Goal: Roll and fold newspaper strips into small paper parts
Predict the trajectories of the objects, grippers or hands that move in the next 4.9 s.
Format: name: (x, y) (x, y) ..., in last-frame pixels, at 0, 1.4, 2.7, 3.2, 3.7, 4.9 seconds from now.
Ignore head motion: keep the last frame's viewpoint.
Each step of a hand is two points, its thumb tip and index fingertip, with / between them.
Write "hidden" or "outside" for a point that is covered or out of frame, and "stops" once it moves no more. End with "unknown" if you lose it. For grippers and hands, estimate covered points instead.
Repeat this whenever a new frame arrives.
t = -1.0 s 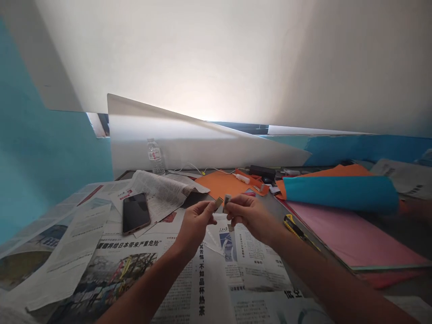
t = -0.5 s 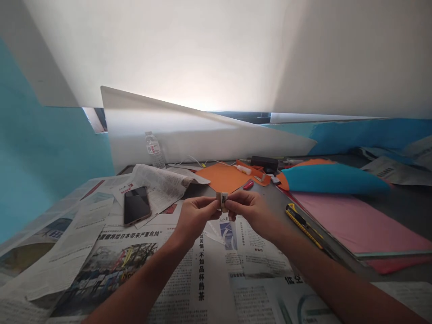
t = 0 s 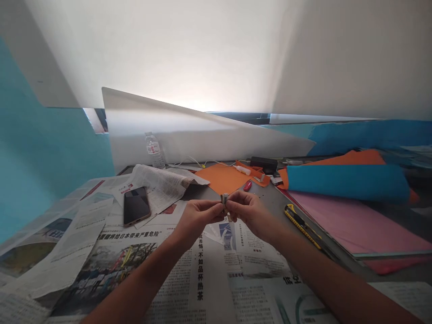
small folded newspaper piece: (222, 202) (225, 205) (218, 200) (216, 200) (213, 196) (227, 209)
small folded newspaper piece: hidden hidden (264, 178) (252, 176) hidden (233, 205)
left hand: (227, 204)/(229, 204) (225, 206)/(227, 201) (217, 201)/(217, 201) (215, 202)/(216, 202) (211, 197)/(212, 198) (227, 215)/(232, 207)
right hand: (225, 203)/(228, 205) (226, 207)/(231, 206) (261, 179)/(263, 177) (253, 176)/(254, 174) unknown

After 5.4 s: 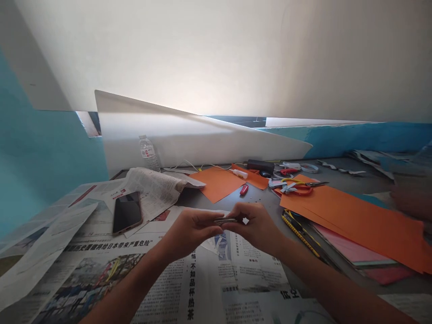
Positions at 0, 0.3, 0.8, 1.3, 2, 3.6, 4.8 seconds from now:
chain of folded newspaper strips: (283, 186) (283, 186) (283, 186) (283, 186) (283, 186) (275, 185) (194, 240)
left hand: (225, 230)/(230, 219) (221, 221)/(223, 230) (221, 219)/(212, 240) (221, 217)/(213, 234) (222, 218)/(214, 238) (211, 236)/(217, 235) (213, 212)/(216, 222)
right hand: (219, 225)/(232, 226) (220, 223)/(226, 234) (219, 224)/(229, 239) (214, 222)/(231, 234) (218, 218)/(227, 239) (277, 188)/(280, 188) (211, 201)/(216, 203)

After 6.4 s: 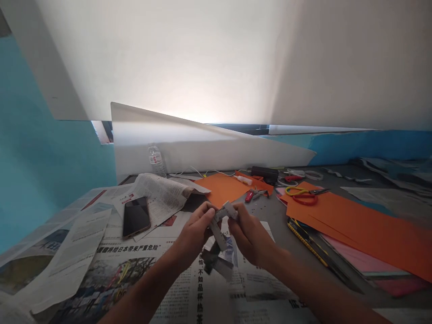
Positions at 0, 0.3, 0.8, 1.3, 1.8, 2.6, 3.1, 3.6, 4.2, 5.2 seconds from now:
chain of folded newspaper strips: (219, 243) (231, 248) (218, 253) (208, 243) (200, 254) (211, 247) (212, 256) (221, 215) (260, 191) (262, 191)
left hand: (220, 208)/(220, 217) (228, 223)/(232, 225) (222, 228)/(223, 235) (203, 208)/(204, 211) (226, 214)/(225, 217) (210, 199)/(207, 214) (209, 204)/(213, 213) (219, 213)/(218, 204) (209, 251)/(215, 228) (197, 246)/(201, 227)
right hand: (230, 219)/(229, 219) (232, 215)/(231, 221) (226, 218)/(227, 220) (232, 205)/(234, 208) (217, 221)/(214, 232) (244, 193)/(245, 192) (208, 237)/(209, 250) (221, 221)/(229, 230) (259, 187)/(260, 181) (221, 243)/(215, 242)

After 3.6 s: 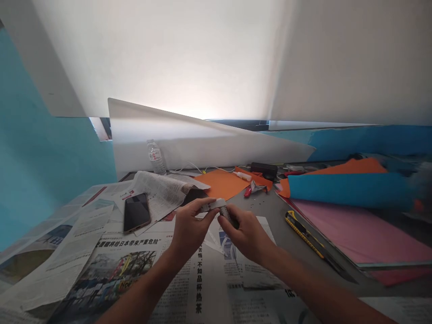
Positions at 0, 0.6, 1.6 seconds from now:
chain of folded newspaper strips: (219, 209) (259, 186) (261, 186)
left hand: (217, 207)/(217, 199) (208, 244)/(214, 222) (196, 239)/(200, 221)
right hand: (220, 215)/(227, 224) (258, 182)/(259, 176) (220, 237)/(214, 236)

